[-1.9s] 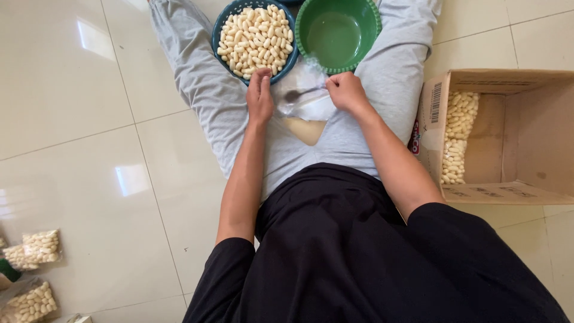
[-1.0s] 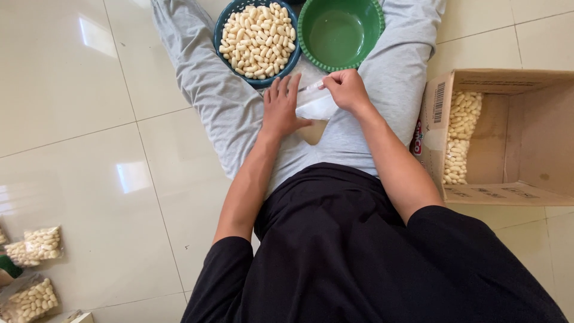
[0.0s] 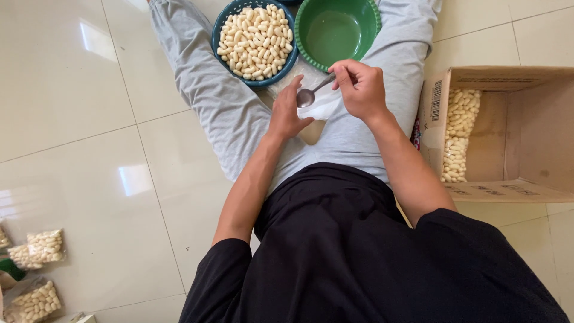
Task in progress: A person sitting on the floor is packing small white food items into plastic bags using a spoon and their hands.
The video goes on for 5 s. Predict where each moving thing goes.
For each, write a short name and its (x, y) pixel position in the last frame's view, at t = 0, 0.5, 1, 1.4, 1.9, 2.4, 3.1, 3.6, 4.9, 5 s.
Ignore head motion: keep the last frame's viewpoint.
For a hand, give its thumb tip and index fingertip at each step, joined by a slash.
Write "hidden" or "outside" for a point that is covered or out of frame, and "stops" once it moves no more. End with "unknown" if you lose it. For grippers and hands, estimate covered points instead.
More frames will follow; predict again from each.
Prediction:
metal spoon: (318, 87) (353, 57) (336, 68) (323, 78) (302, 95) (290, 102) (283, 96) (295, 37) (309, 41) (317, 35)
clear plastic bag: (314, 90) (307, 89) (301, 87) (255, 81) (262, 85) (245, 83) (243, 83) (243, 82) (294, 90) (294, 89)
left hand: (311, 121)/(301, 77) (302, 107)/(286, 71) (300, 110)/(277, 70) (277, 97)/(233, 63) (277, 103)/(243, 66) (261, 97)/(224, 72) (261, 97)/(226, 72) (262, 98)/(229, 74) (293, 109)/(279, 80) (293, 108)/(275, 78)
right hand: (336, 69)/(329, 73) (402, 40)/(388, 41) (375, 49)/(359, 53) (330, 61)/(327, 65) (322, 75)/(319, 80) (301, 98)/(298, 95) (298, 93)/(301, 93) (312, 24)/(307, 30) (335, 32)/(323, 36) (345, 26)/(331, 29)

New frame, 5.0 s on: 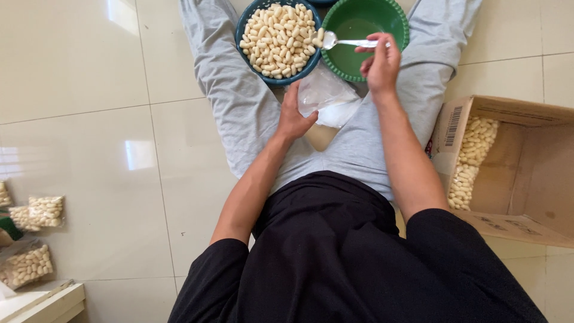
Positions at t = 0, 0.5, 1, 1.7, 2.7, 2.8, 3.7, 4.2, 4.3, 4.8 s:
metal spoon: (352, 42) (370, 80) (324, 97) (346, 54) (342, 59) (341, 57) (327, 63) (340, 58) (347, 58) (360, 94)
clear plastic bag: (319, 93) (320, 97) (313, 100) (309, 105) (316, 107) (316, 107) (308, 113) (313, 118) (311, 118) (323, 123)
left hand: (315, 112)/(301, 80) (316, 113)/(305, 80) (320, 112)/(294, 75) (317, 117)/(280, 86) (325, 116)/(323, 116) (312, 117)/(313, 114) (291, 125)/(296, 123) (292, 126)/(294, 122) (292, 123)/(293, 118) (306, 113)/(312, 111)
right hand: (382, 38)/(368, 38) (414, 65)/(394, 70) (342, 96)/(329, 96) (382, 47)/(368, 47) (379, 51)/(365, 51) (372, 50)/(359, 52) (350, 60)/(340, 58) (369, 55)/(355, 54) (381, 53)/(365, 53) (410, 81)/(386, 83)

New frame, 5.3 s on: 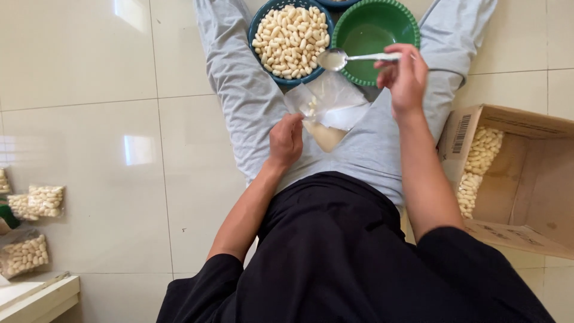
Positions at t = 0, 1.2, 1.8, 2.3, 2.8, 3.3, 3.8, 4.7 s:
metal spoon: (357, 57) (345, 56) (361, 91) (361, 81) (331, 62) (328, 64) (335, 64) (360, 98)
left hand: (301, 123)/(303, 117) (308, 122)/(309, 118) (309, 120)/(316, 117) (307, 122)/(314, 120) (308, 127)/(311, 124) (312, 127)/(314, 124) (311, 126)/(314, 121) (307, 122)/(314, 120)
right hand: (406, 50)/(388, 49) (371, 54)/(358, 53) (407, 84)/(382, 84) (408, 76)/(384, 76) (353, 49)/(344, 54) (346, 66)/(337, 61) (358, 66)/(346, 61) (412, 97)/(384, 95)

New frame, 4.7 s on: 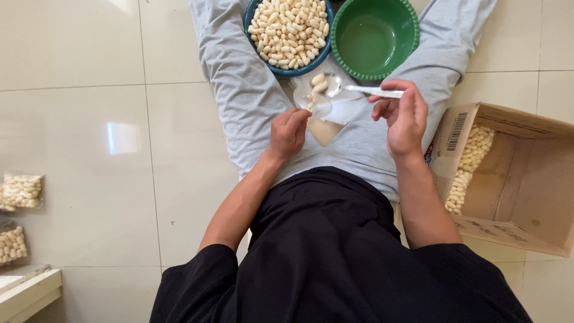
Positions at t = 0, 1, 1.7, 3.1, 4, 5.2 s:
metal spoon: (361, 89) (353, 50) (336, 38) (352, 103) (322, 44) (326, 51)
right hand: (415, 89)/(386, 86) (395, 26)/(377, 36) (357, 40)/(346, 35) (388, 109)/(368, 105) (347, 42)/(335, 40) (351, 52)/(341, 48)

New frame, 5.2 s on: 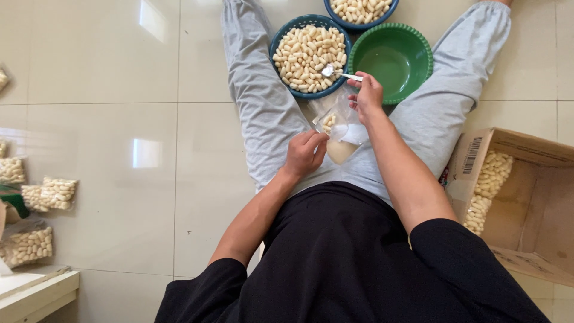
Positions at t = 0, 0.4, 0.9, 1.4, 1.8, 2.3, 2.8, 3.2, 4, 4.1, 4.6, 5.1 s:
metal spoon: (343, 74) (342, 74) (344, 76) (352, 79) (381, 87) (400, 120) (401, 109) (345, 81) (346, 85) (348, 83) (350, 83) (354, 83)
left hand: (325, 137)/(329, 138) (326, 140)/(328, 137) (326, 141)/(329, 138) (325, 140)/(330, 136) (330, 133)/(336, 131) (343, 123)/(352, 124) (329, 138)/(334, 136) (330, 146)/(333, 144) (344, 155)/(342, 153) (344, 154)/(341, 153) (343, 151)/(343, 148) (343, 148)/(341, 141)
right hand: (367, 76)/(358, 73) (361, 79)/(354, 72) (362, 83)/(355, 75) (375, 85)/(365, 78) (416, 89)/(400, 84) (454, 119)/(427, 118) (457, 99)/(434, 103) (365, 62)/(360, 71) (363, 81)/(356, 80) (369, 81)/(361, 79) (372, 84)/(363, 81) (376, 81)/(366, 80)

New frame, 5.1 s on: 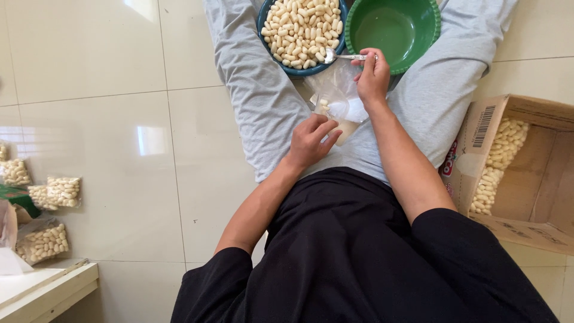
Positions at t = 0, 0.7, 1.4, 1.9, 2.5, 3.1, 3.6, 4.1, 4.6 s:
metal spoon: (347, 57) (370, 60) (355, 94) (343, 119) (347, 120) (342, 109) (353, 76) (354, 88) (358, 83)
clear plastic bag: (325, 106) (326, 104) (329, 111) (334, 116) (336, 118) (338, 108) (343, 81) (345, 78) (342, 93)
left hand: (338, 130)/(336, 123) (336, 126)/(332, 117) (336, 120)/(338, 121) (333, 121)/(335, 119) (347, 142)/(326, 90) (353, 132)/(315, 73) (349, 108)/(313, 65) (341, 104)/(321, 66) (337, 111)/(331, 71)
right hand: (371, 52)/(360, 52) (409, 53)/(392, 55) (343, 120)/(343, 119) (351, 111)/(350, 117) (357, 113)/(353, 117) (360, 99)/(354, 106) (382, 71)/(373, 70) (361, 81)/(358, 81) (367, 77)/(363, 80)

